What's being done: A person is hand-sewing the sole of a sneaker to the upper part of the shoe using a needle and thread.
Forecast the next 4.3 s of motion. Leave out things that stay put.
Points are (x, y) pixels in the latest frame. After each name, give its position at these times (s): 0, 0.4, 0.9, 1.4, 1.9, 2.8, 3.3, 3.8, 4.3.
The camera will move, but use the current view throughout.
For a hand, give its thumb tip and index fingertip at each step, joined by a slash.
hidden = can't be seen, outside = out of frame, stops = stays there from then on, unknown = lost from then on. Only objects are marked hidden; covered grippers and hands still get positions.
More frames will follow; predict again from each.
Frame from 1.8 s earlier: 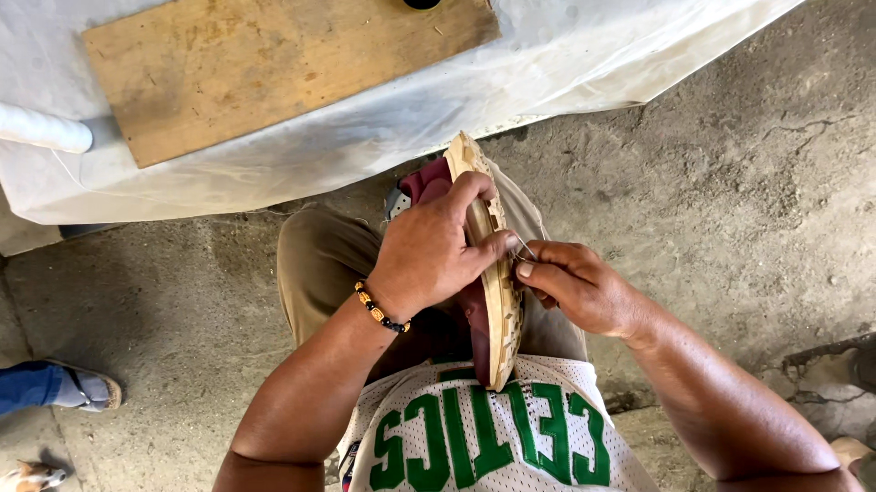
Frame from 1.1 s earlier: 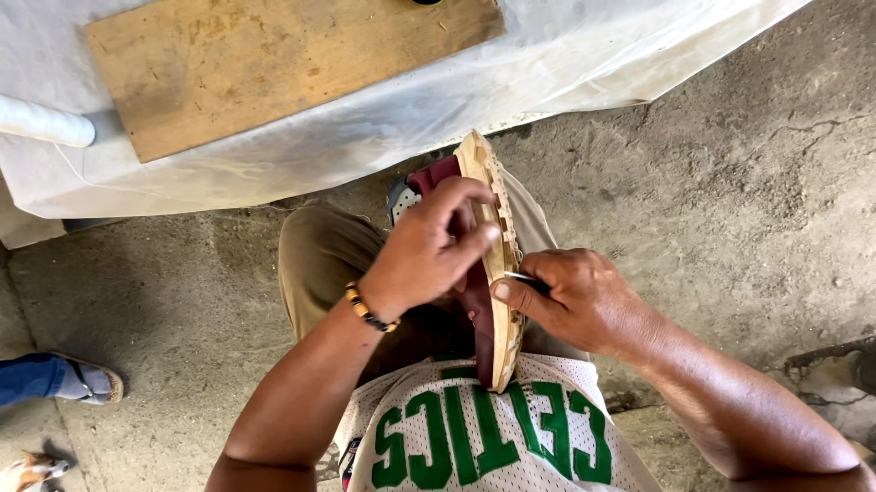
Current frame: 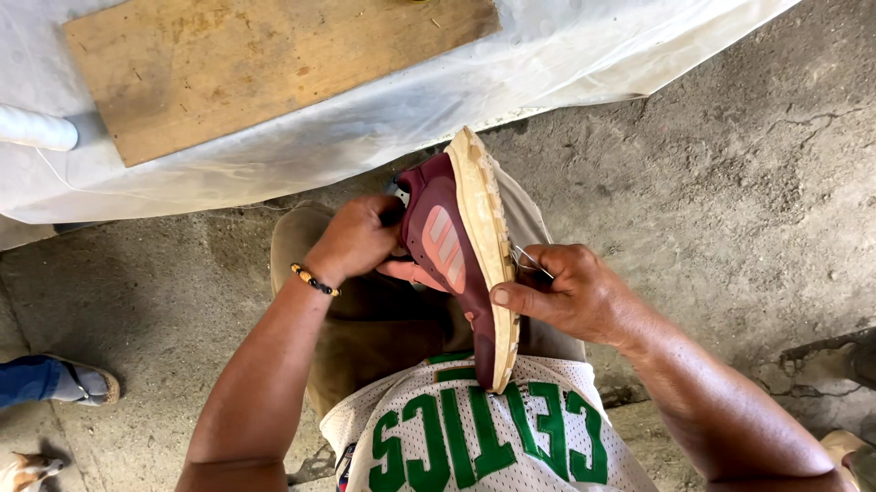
sewing awl with dark handle: (534, 269) (543, 260) (607, 231) (582, 241) (556, 280) (555, 266) (543, 257) stops
white sewing thread: (517, 260) (380, 200) (541, 204) (522, 230) (522, 230) (522, 230) (477, 232) (431, 234) (382, 237)
left hand: (408, 227)/(405, 227) (364, 193)/(339, 212) (363, 150)/(396, 199) (468, 287)/(479, 222) (466, 288)/(475, 230) (503, 297)/(442, 298) (470, 297)/(489, 261) (425, 234)/(442, 220) (356, 210)/(363, 235)
right hand: (497, 292)/(528, 302) (503, 295)/(540, 291) (578, 189)/(580, 168) (606, 265)/(579, 241) (572, 299)/(541, 265) (589, 280)/(546, 259) (557, 268)/(520, 257) (538, 262)/(533, 262) (527, 262)/(524, 254)

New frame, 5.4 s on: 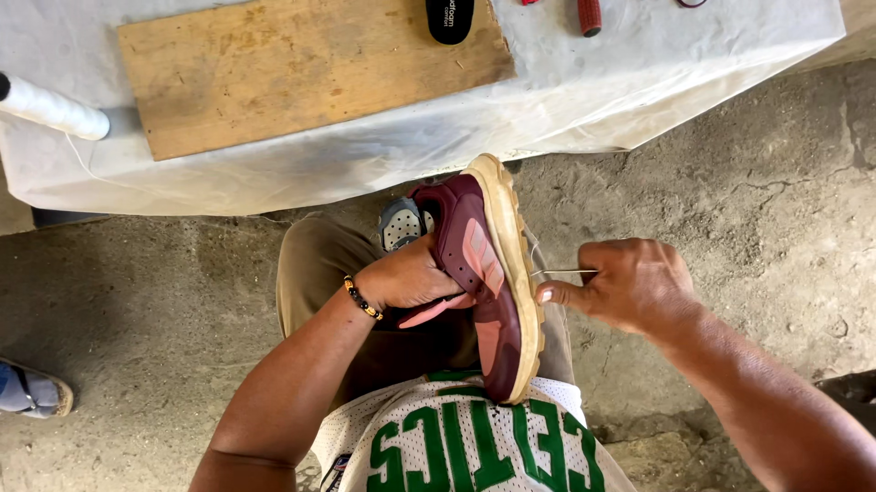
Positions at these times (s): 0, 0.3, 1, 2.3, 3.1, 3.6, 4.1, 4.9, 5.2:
maroon and pink sneaker: (493, 273) (490, 273) (483, 273) (481, 273) (499, 299) (499, 299) (499, 299) (499, 299) (480, 273)
sewing awl with dark handle: (578, 271) (542, 286) (545, 281) (590, 297) (579, 264) (641, 241) (603, 249) (761, 213) (600, 228)
white sewing thread: (534, 254) (531, 249) (392, 215) (547, 270) (558, 206) (577, 249) (550, 235) (575, 202) (544, 219)
left hand: (477, 286)/(488, 262) (470, 276)/(468, 255) (370, 204)/(345, 223) (417, 221)/(426, 212) (567, 228)/(559, 236) (551, 254)/(548, 236) (576, 213)/(576, 208) (376, 195)/(381, 193) (425, 250)/(448, 238)
right hand: (542, 289)/(593, 284) (547, 297)/(545, 320) (514, 313)/(539, 310) (587, 288)/(561, 292) (544, 278)/(558, 287) (634, 250)/(611, 238) (570, 262)/(557, 247) (848, 127)/(798, 154) (585, 234)/(576, 212)

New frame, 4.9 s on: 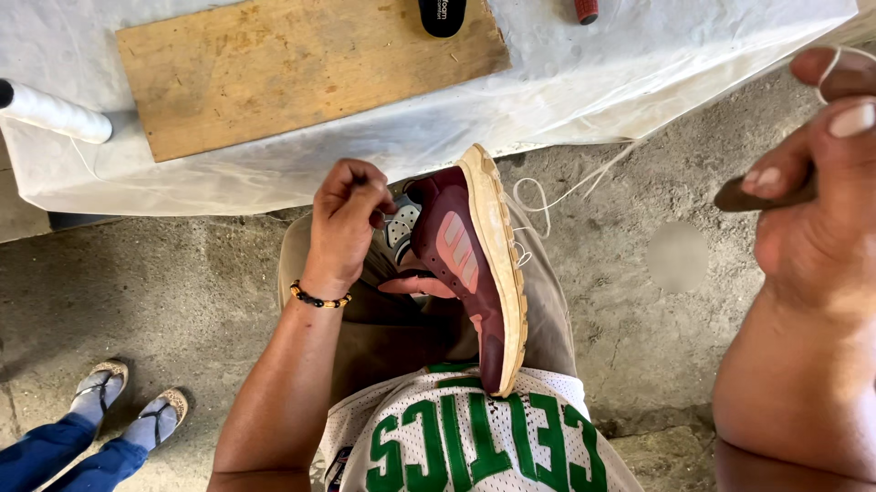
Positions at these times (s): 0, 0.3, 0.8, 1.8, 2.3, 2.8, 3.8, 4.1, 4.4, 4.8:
sewing awl with dark handle: (766, 193) (602, 215) (545, 257) (533, 259) (536, 256) (565, 251) (555, 292) (554, 289) (559, 288) (551, 288)
white sewing thread: (575, 189) (545, 207) (524, 258) (531, 263) (526, 264) (524, 232) (522, 241) stops
left hand: (376, 187)/(381, 185) (427, 242)/(450, 230) (411, 252)/(418, 249) (408, 242)/(398, 241) (393, 234)/(371, 243) (472, 246)/(477, 239) (471, 295)/(473, 288) (476, 296)/(478, 295) (499, 300)/(474, 317) (508, 301)/(504, 289)
right hand: (856, 99)/(805, 130) (587, 221)/(577, 200) (529, 256)/(524, 245) (501, 280)/(533, 280) (503, 280)/(534, 270) (547, 212)/(536, 197) (573, 309)/(542, 277) (578, 306)/(545, 277) (602, 310)/(566, 279) (590, 306)/(553, 281)

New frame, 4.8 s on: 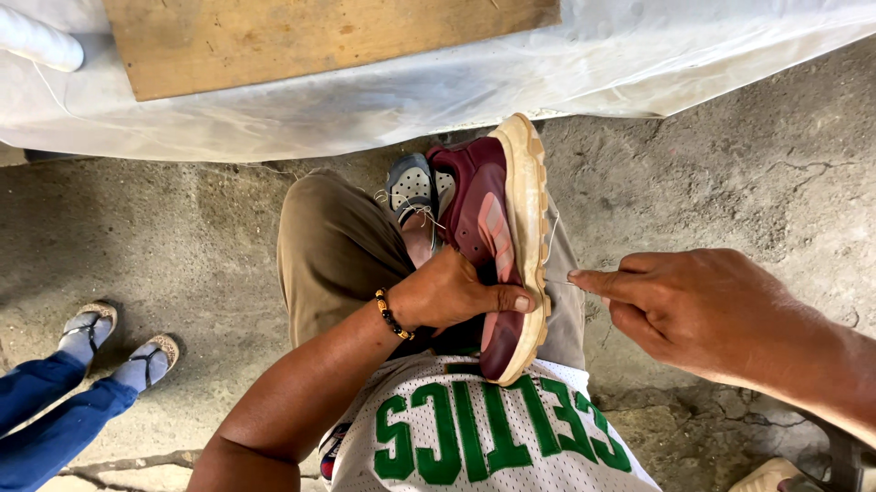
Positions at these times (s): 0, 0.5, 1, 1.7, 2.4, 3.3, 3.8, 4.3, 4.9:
maroon and pink sneaker: (504, 243) (499, 241) (509, 248) (507, 247) (511, 253) (518, 253) (513, 253) (500, 250) (499, 252)
sewing awl with dark handle: (575, 284) (566, 278) (582, 268) (571, 267) (585, 277) (606, 277) (598, 290) (590, 270) (578, 275)
white sewing thread: (553, 232) (553, 232) (496, 218) (420, 199) (558, 235) (565, 243) (569, 248) (572, 261) (558, 238)
left hand: (532, 299)/(526, 283) (522, 298)/(469, 291) (468, 245)/(472, 238) (403, 193)/(399, 195) (499, 263)/(508, 251) (502, 282)/(511, 250) (497, 285)/(505, 238) (468, 269)/(463, 232) (425, 210)/(428, 217)
right hand: (617, 309)/(578, 276) (585, 294)/(549, 271) (603, 282)/(571, 259) (584, 277)/(570, 258) (564, 303)/(568, 275) (566, 301)/(621, 295) (599, 272)/(585, 294) (538, 296)/(566, 289) (540, 304)/(563, 300)

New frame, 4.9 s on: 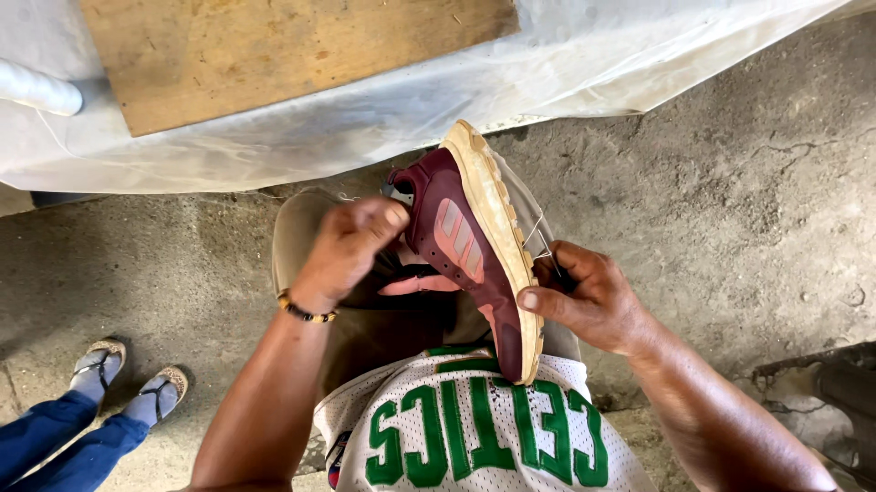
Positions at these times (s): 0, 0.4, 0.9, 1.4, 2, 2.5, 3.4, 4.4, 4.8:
maroon and pink sneaker: (479, 249) (478, 243) (476, 248) (474, 248) (470, 246) (461, 251) stops
sewing awl with dark handle: (556, 264) (551, 265) (580, 271) (567, 248) (640, 297) (625, 313) (591, 345) (524, 248) (518, 254)
white sewing thread: (535, 231) (536, 229) (537, 249) (540, 249) (568, 243) (583, 178) (533, 271) (523, 260) (374, 221)
left hand: (403, 214)/(407, 221) (476, 268)/(457, 274) (471, 261)/(453, 270) (468, 264)/(475, 258) (465, 262)/(466, 256) (457, 260)/(446, 270) (462, 263)/(459, 265) (394, 223)/(376, 230) (351, 214)/(331, 226)
right hand: (522, 295)/(545, 290) (522, 284)/(555, 296) (581, 283)/(558, 264) (573, 245)/(553, 244) (634, 254)/(608, 256) outside (619, 271)/(625, 303) (496, 280)/(530, 271) (499, 277)/(522, 277)

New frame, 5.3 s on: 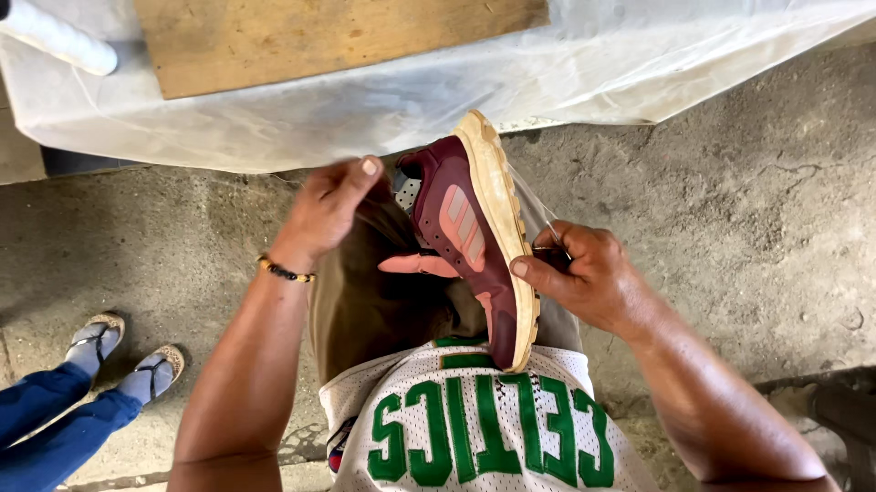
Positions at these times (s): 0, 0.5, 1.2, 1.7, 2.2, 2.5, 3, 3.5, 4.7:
maroon and pink sneaker: (482, 238) (432, 255) (416, 247) (417, 247) (419, 246) (420, 246) (418, 246) (423, 247) (440, 252)
sewing awl with dark handle: (558, 246) (511, 253) (520, 262) (509, 286) (507, 285) (510, 283) (493, 281) (518, 252) (503, 264)
white sewing thread: (542, 219) (532, 240) (486, 228) (486, 228) (486, 228) (486, 228) (486, 228) (486, 228) (499, 221)
left hand: (375, 160)/(385, 187) (458, 313)/(473, 253) (439, 300)/(447, 273) (441, 301)/(448, 271) (443, 298)/(448, 271) (447, 297)/(452, 279) (454, 296)/(458, 272) (436, 293)/(433, 307) (441, 263)/(460, 215)
right hand: (519, 265)/(538, 268) (473, 266)/(489, 271) (543, 284)/(517, 277) (534, 306)/(502, 277) (537, 305)/(505, 278) (550, 304)/(509, 274) (529, 290)/(489, 275) (530, 261)/(502, 254) (496, 284)/(495, 271)

